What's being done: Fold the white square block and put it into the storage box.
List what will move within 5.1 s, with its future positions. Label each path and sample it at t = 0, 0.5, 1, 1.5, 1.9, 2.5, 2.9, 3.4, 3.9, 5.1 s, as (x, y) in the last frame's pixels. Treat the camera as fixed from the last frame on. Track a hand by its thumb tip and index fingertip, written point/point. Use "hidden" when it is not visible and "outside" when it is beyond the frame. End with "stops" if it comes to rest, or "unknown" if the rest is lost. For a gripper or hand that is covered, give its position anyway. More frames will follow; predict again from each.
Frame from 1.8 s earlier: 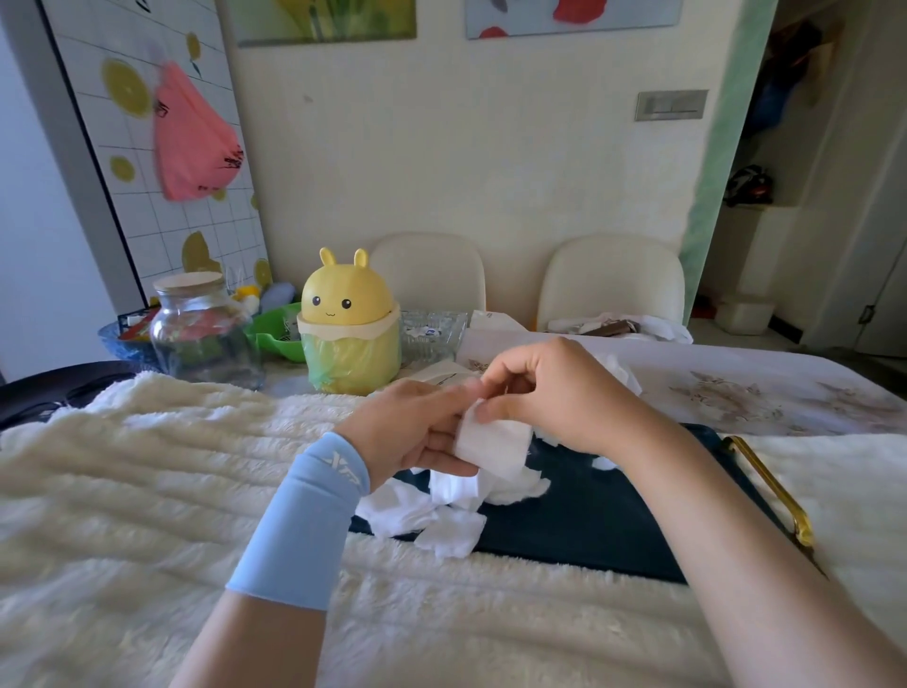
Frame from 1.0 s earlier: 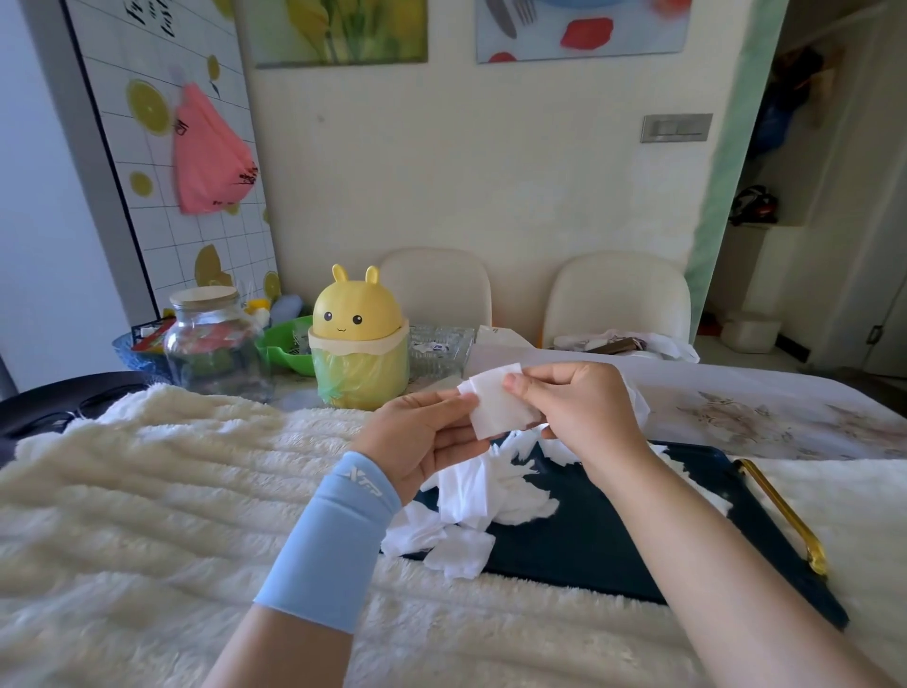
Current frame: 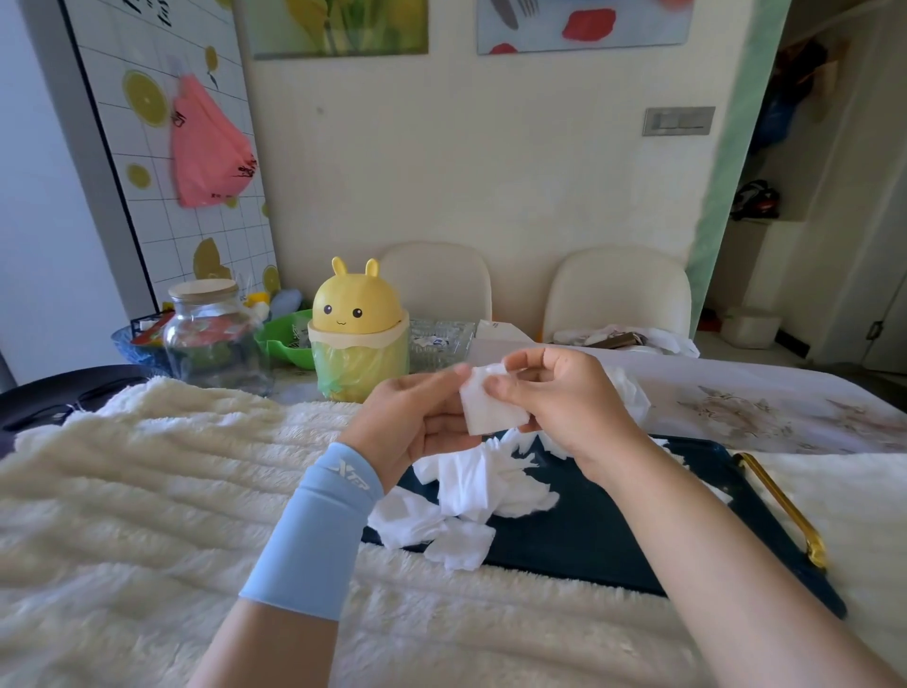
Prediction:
stack of white cotton pads: (492, 399) (415, 399) (434, 401) (459, 405) (483, 406) (490, 429) (466, 414) (497, 423) (466, 407) (483, 415)
white cotton pad: (466, 481) (457, 495) (477, 400) (487, 404) (482, 402) (491, 428) (485, 394) (501, 422) (468, 405) hidden
white cotton pad: hidden hidden (487, 492) (487, 492) (487, 492) (487, 492) (487, 492) (487, 492) (487, 492) (493, 390)
left hand: (471, 377)/(484, 390) (401, 403)/(404, 399) (418, 400)/(424, 399) (456, 399)/(466, 403) (458, 394)/(474, 394) (472, 402)/(485, 411) (455, 397)/(463, 406) (475, 387)/(494, 403) (462, 424)/(466, 401) (469, 387)/(486, 391)
right hand: (484, 379)/(501, 365) (474, 495)/(435, 484) (490, 386)/(495, 418) (493, 376)/(486, 388) (483, 395)/(487, 378) (483, 421)/(473, 394) (503, 378)/(510, 372) (494, 405)/(495, 352) (497, 389)/(502, 374) (500, 383)/(503, 382)

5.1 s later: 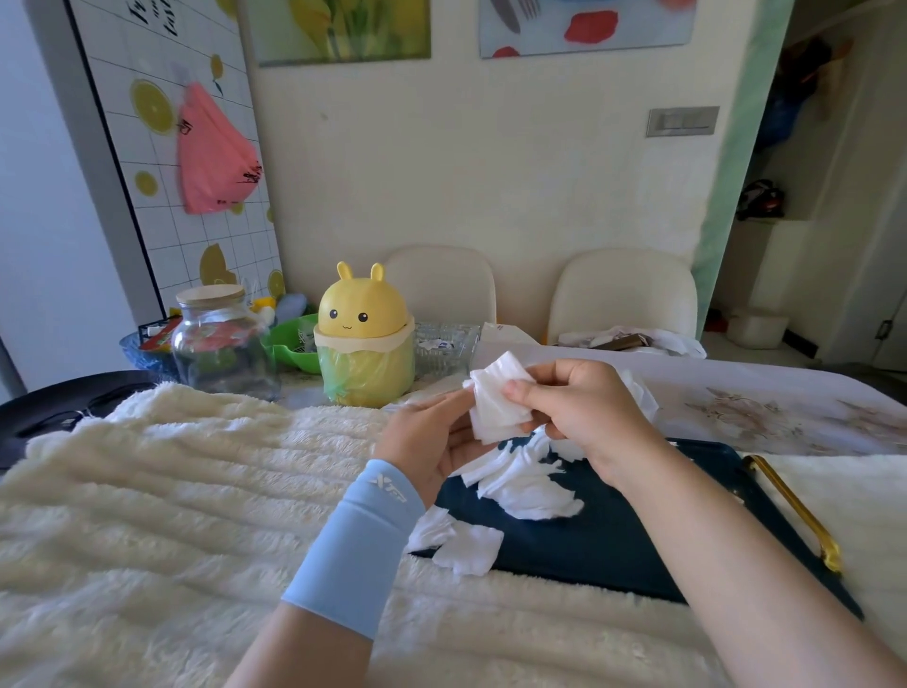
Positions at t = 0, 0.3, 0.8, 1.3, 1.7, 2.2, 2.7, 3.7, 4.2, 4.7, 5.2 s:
stack of white cotton pads: (490, 418) (495, 414) (493, 408) (508, 407) (439, 401) (450, 396) (483, 417) (482, 407) (491, 405) (499, 399) (475, 405)
white cotton pad: (500, 393) (503, 398) (533, 369) (508, 405) hidden hidden hidden hidden hidden hidden hidden
white cotton pad: (471, 549) (471, 549) (471, 549) (471, 549) (471, 549) (473, 436) (503, 412) (542, 370) (498, 398) (501, 395) (513, 382)
left hand: (477, 390)/(493, 394) (474, 376)/(499, 393) (489, 421)/(493, 407) (488, 389)/(506, 394) (439, 411)/(432, 399) (442, 404)/(447, 404) (475, 399)/(489, 406) (467, 392)/(474, 402) (473, 389)/(488, 393) (469, 372)/(498, 385) (469, 396)/(475, 400)
right hand: (508, 386)/(510, 385) (508, 388)/(514, 388) (532, 359)/(545, 366) (499, 394)/(519, 367) (481, 509)/(463, 491) (481, 423)/(475, 432) (514, 398)/(511, 395) (552, 351)/(553, 358) (507, 374)/(514, 383) (506, 372)/(514, 371) (527, 360)/(529, 362)

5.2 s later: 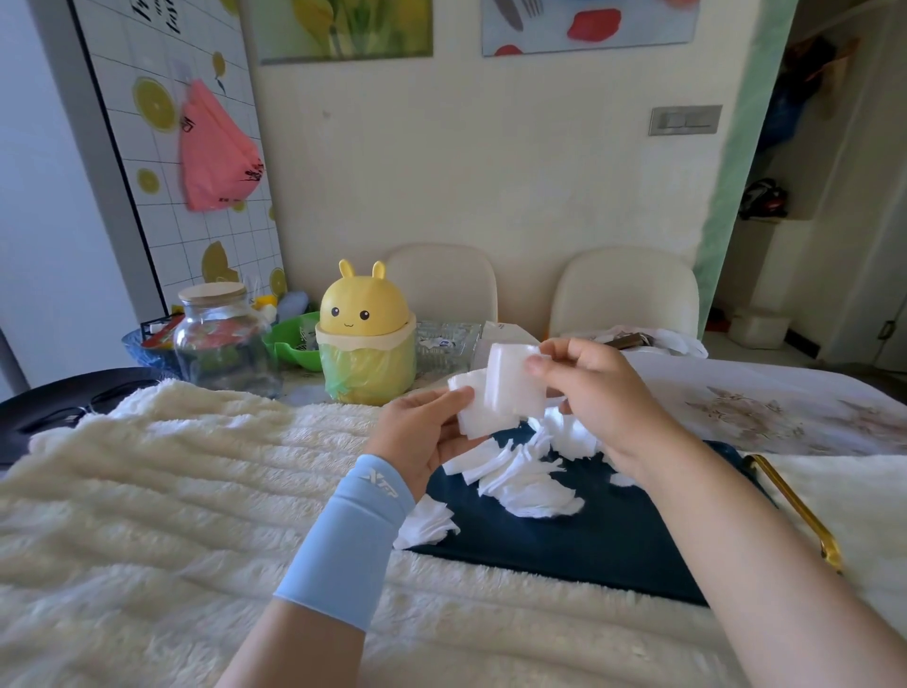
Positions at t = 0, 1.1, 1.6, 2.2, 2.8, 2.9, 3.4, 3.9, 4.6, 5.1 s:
stack of white cotton pads: (476, 403) (482, 407) (487, 410) (476, 410) (418, 401) (420, 402) (423, 403) (430, 401) (484, 411) (475, 407)
white cotton pad: (514, 380) (484, 404) (505, 372) (476, 409) hidden hidden hidden hidden hidden hidden
white cotton pad: hidden (417, 517) (417, 517) (417, 517) (417, 517) (417, 517) (424, 514) (480, 420) (492, 399) (474, 404)
white cotton pad: hidden hidden hidden hidden hidden hidden hidden (478, 483) (481, 512) (481, 512)
left hand: (470, 394)/(476, 399) (463, 386)/(479, 399) (466, 399)/(482, 403) (468, 414)/(469, 399) (414, 405)/(409, 389) (418, 406)/(412, 389) (421, 407)/(416, 391) (429, 402)/(427, 396) (462, 385)/(482, 397) (464, 421)/(472, 399)
right hand: (528, 359)/(530, 361) (496, 371)/(510, 368) (513, 353)/(524, 355) (490, 393)/(504, 366) (429, 514)/(407, 471) (432, 516)/(412, 473) (432, 508)/(406, 477) (482, 409)/(481, 386) (490, 388)/(495, 355) (501, 373)/(506, 367)

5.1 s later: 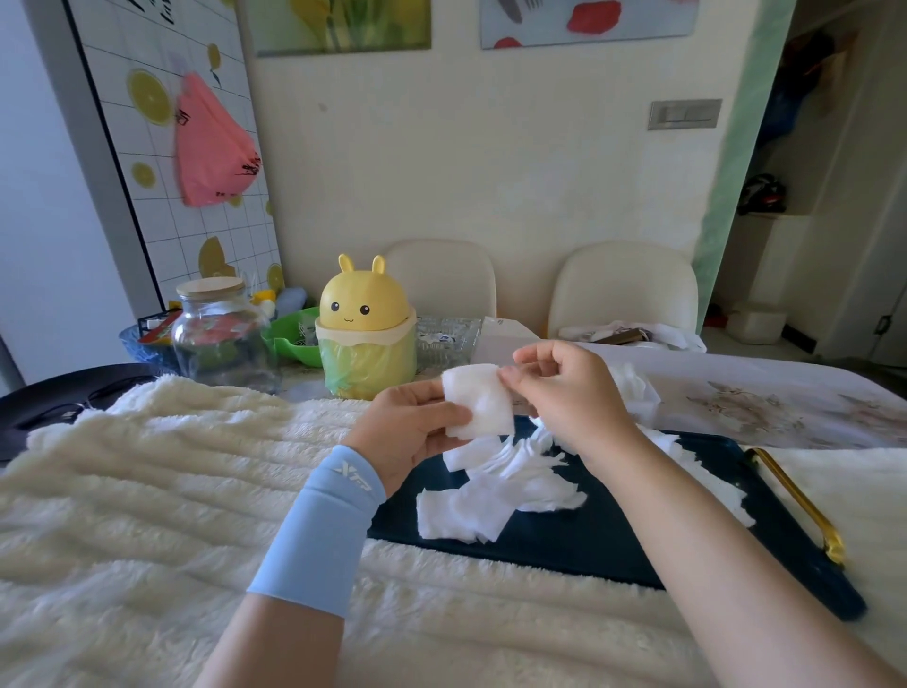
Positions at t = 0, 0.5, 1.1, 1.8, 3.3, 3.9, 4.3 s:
stack of white cotton pads: (478, 401) (443, 390) (485, 401) (425, 391) (496, 410) (536, 386) (587, 336)
white cotton pad: (485, 506) (478, 467) (492, 396) hidden hidden hidden hidden
white cotton pad: (444, 515) (444, 515) (444, 515) (444, 515) (498, 408) hidden hidden
left hand: (467, 415)/(474, 394) (431, 397)/(434, 394) (471, 409)/(486, 400) (428, 405)/(420, 393) (477, 393)/(492, 402) (525, 384)/(525, 378) (565, 340)/(554, 324)
right hand: (503, 367)/(508, 361) (476, 469)/(464, 462) (479, 390)/(504, 397) (460, 428)/(463, 425) (495, 395)/(500, 344) (534, 383)/(521, 365) (589, 334)/(597, 333)

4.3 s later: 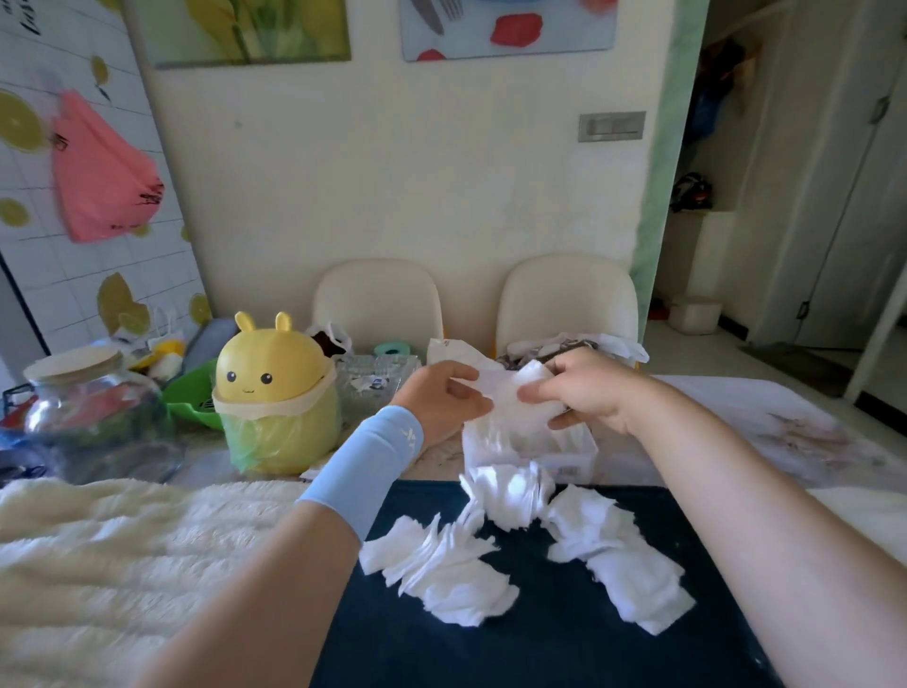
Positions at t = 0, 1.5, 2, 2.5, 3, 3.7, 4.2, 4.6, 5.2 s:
stack of white cotton pads: (513, 397) (513, 430) (536, 420) (536, 420) hidden hidden hidden hidden hidden
white cotton pad: hidden hidden hidden hidden hidden (577, 460) (560, 453) (546, 473) (511, 462)
white cotton pad: hidden hidden hidden hidden hidden (587, 518) (587, 518) (539, 537) (534, 450)
left hand: (490, 402)/(480, 382) (501, 434)/(502, 429) (523, 427)/(520, 407) (514, 429)/(512, 403) (543, 426)/(548, 409) (594, 470)/(576, 455) (551, 469)/(538, 438) (522, 472)/(533, 456) (499, 474)/(521, 443)
right hand: (515, 397)/(524, 394) (527, 431)/(530, 446) (560, 407)/(548, 400) (539, 425)/(542, 399) (584, 445)/(563, 448) (585, 457)/(584, 437) (572, 458)/(572, 411) (546, 557)/(555, 530) (535, 481)/(521, 475)

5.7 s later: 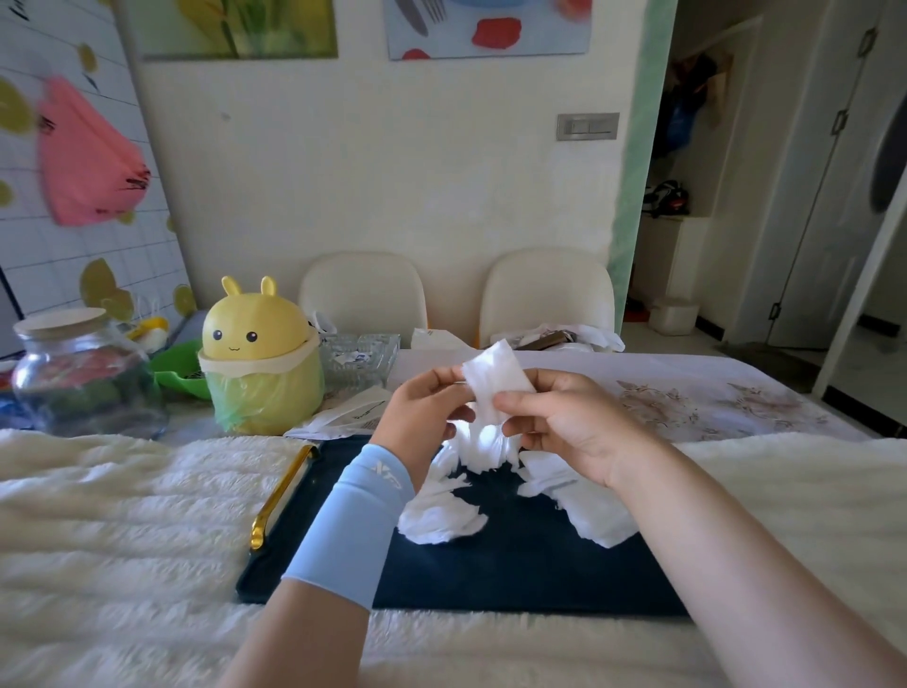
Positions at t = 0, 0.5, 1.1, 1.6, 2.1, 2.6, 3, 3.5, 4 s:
white cotton pad: (482, 397) (477, 396) (491, 381) (497, 408) (489, 410) (473, 403) (467, 403) (495, 402) (472, 402)
white cotton pad: (499, 377) (508, 369) (493, 378) (497, 408) hidden hidden hidden hidden hidden
white cotton pad: (547, 472) (547, 472) (547, 472) (547, 472) (547, 472) (535, 435) (521, 403) (504, 398) hidden
left hand: (468, 393)/(479, 386) (454, 393)/(465, 395) (469, 381)/(488, 380) (486, 409)/(482, 397) (477, 398)/(475, 406) (459, 392)/(464, 399) (453, 392)/(459, 397) (476, 386)/(494, 390) (477, 405)/(476, 399)
right hand: (492, 403)/(490, 393) (510, 379)/(511, 384) (492, 379)/(519, 404) (491, 386)/(496, 365) (536, 444)/(527, 429) (512, 410)/(506, 411) (513, 389)/(512, 386) (500, 377)/(510, 378) (513, 404)/(515, 398)

